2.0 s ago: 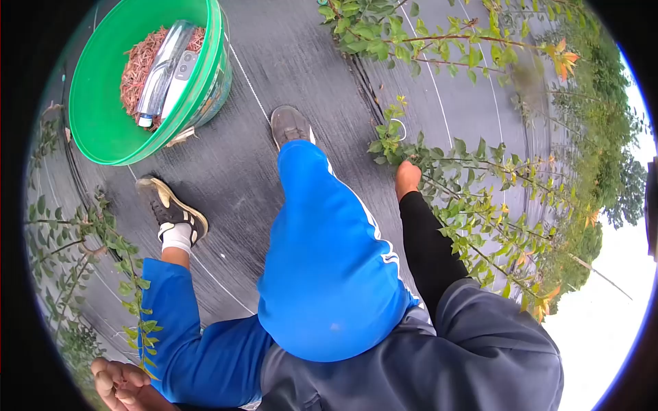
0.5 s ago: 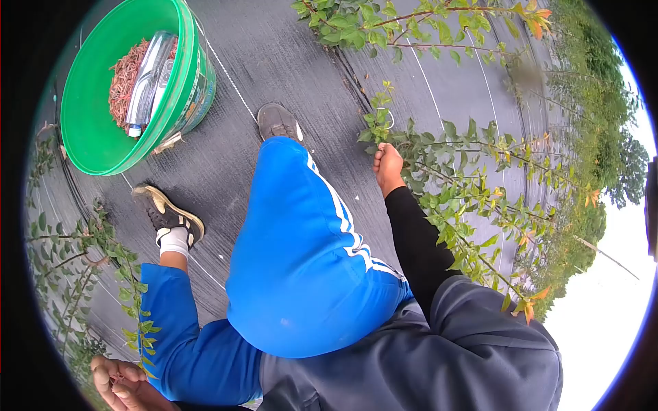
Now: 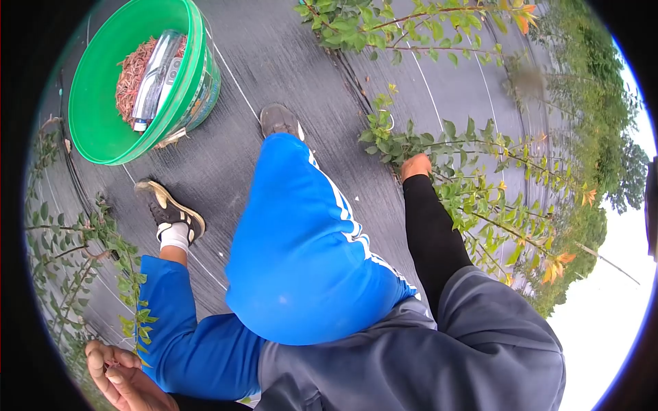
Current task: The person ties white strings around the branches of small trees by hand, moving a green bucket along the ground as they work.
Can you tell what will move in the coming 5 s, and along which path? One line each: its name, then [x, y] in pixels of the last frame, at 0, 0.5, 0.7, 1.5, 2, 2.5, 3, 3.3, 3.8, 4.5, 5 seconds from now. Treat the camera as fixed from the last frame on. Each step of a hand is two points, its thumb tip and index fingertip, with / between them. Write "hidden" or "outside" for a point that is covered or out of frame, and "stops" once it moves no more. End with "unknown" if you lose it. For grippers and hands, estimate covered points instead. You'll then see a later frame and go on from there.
left hand: [110, 375]/[92, 348] [108, 366]/[90, 338] [111, 365]/[90, 336] [105, 334]/[95, 309] [127, 329]/[116, 307] [141, 316]/[133, 296] [205, 266]/[203, 254] [219, 248]/[219, 239] [224, 247]/[224, 239] [242, 225]/[246, 218] [248, 208]/[255, 203]
right hand: [411, 173]/[414, 173] [418, 155]/[417, 158] [423, 151]/[417, 158] [412, 151]/[410, 150] [403, 164]/[404, 164] [412, 150]/[405, 148] [402, 160]/[396, 164] [405, 153]/[401, 151] [406, 151]/[404, 148] [304, 228]/[301, 221] [288, 229]/[277, 215]

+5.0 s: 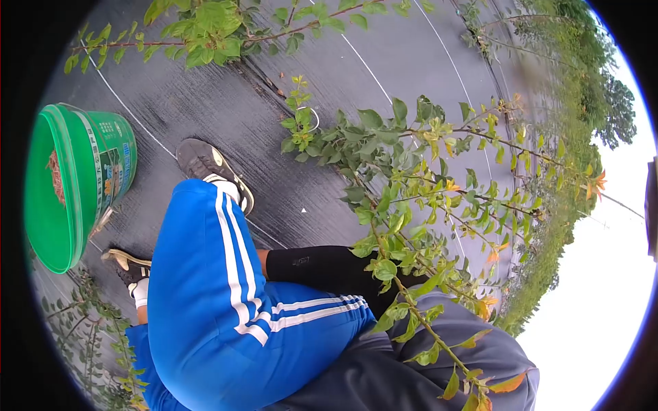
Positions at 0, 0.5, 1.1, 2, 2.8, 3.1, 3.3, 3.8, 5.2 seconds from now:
left hand: [181, 265]/[188, 256] [181, 275]/[191, 265] [199, 326]/[214, 324] [176, 325]/[194, 327] unknown
right hand: [219, 278]/[209, 265] [244, 287]/[228, 276] [378, 175]/[372, 171] [362, 154]/[357, 152] [361, 157]/[355, 157] [362, 163]/[356, 163] [369, 187]/[363, 187] [366, 245]/[362, 247] unknown

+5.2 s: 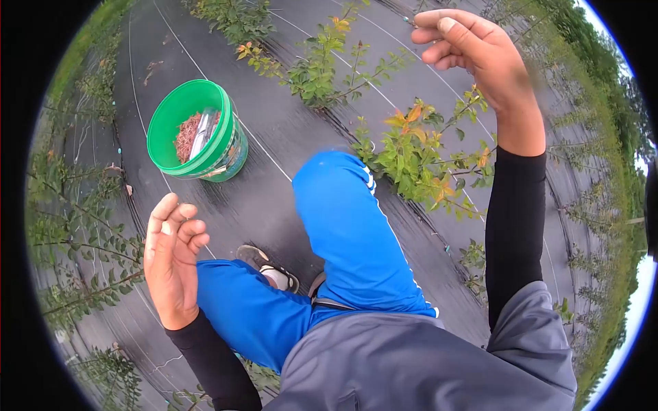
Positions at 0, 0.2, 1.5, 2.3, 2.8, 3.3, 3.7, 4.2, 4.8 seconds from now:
stiff white string with hooked end: [373, 148] [373, 148] [373, 148] [404, 140] [422, 136] hidden hidden hidden hidden
left hand: [166, 221]/[175, 196] [174, 187]/[182, 164] [365, 148]/[358, 144] [370, 155]/[370, 151] [357, 156]/[357, 153] unknown
right hand: [443, 24]/[419, 23] [455, 62]/[436, 60] [378, 129]/[378, 131] [380, 135]/[380, 134] [437, 109]/[440, 111] unknown

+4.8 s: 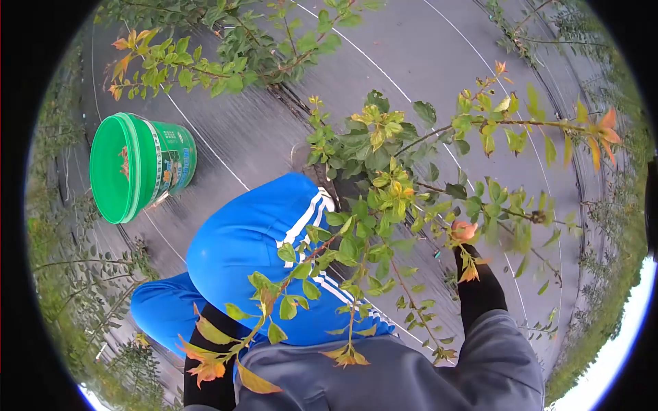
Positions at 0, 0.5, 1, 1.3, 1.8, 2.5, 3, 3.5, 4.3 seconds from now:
stiff white string with hooked end: hidden [372, 235] [393, 240] [401, 245] [403, 256] [165, 326] [191, 350] [166, 352] [179, 334]
left hand: [224, 250]/[230, 243] [241, 247]/[251, 239] [223, 261]/[231, 261] [213, 259]/[216, 258] [157, 295]/[151, 276] outside [151, 404]/[147, 403] [144, 408]/[142, 398] [133, 296]/[133, 291]
right hand: [451, 228]/[456, 222] [373, 292]/[372, 291] [390, 303]/[394, 297] [398, 315]/[402, 310] [417, 372]/[416, 366] outside outside [200, 397]/[203, 392] [93, 261]/[90, 247]

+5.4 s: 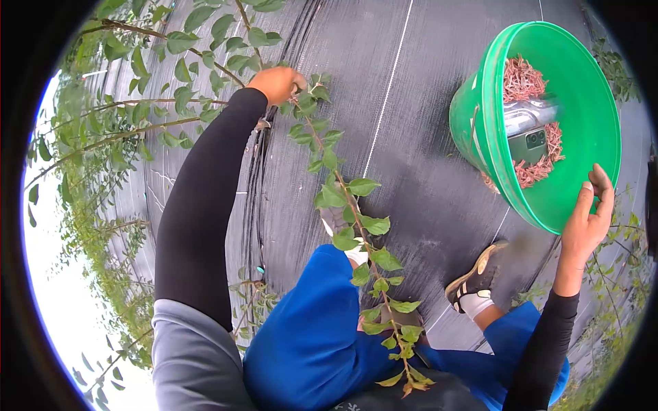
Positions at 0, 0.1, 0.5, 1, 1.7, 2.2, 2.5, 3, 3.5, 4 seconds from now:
left hand: [287, 90]/[297, 87] [284, 85]/[299, 81] [275, 82]/[283, 75] [282, 84]/[289, 80] [276, 138]/[288, 131] [316, 100]/[321, 101] [328, 104]/[333, 107] [319, 107]/[322, 104] stops

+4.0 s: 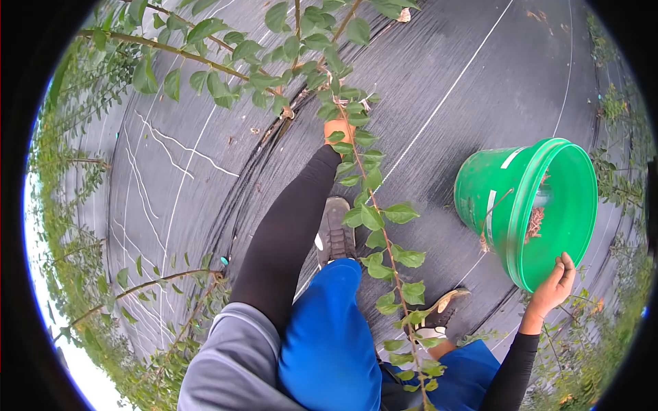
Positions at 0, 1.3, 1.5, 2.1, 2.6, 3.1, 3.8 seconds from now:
left hand: [356, 120]/[353, 121] [347, 112]/[353, 112] [345, 109]/[351, 111] [340, 111]/[348, 119] [342, 124]/[344, 128] [345, 115]/[334, 121] [296, 136]/[300, 142]

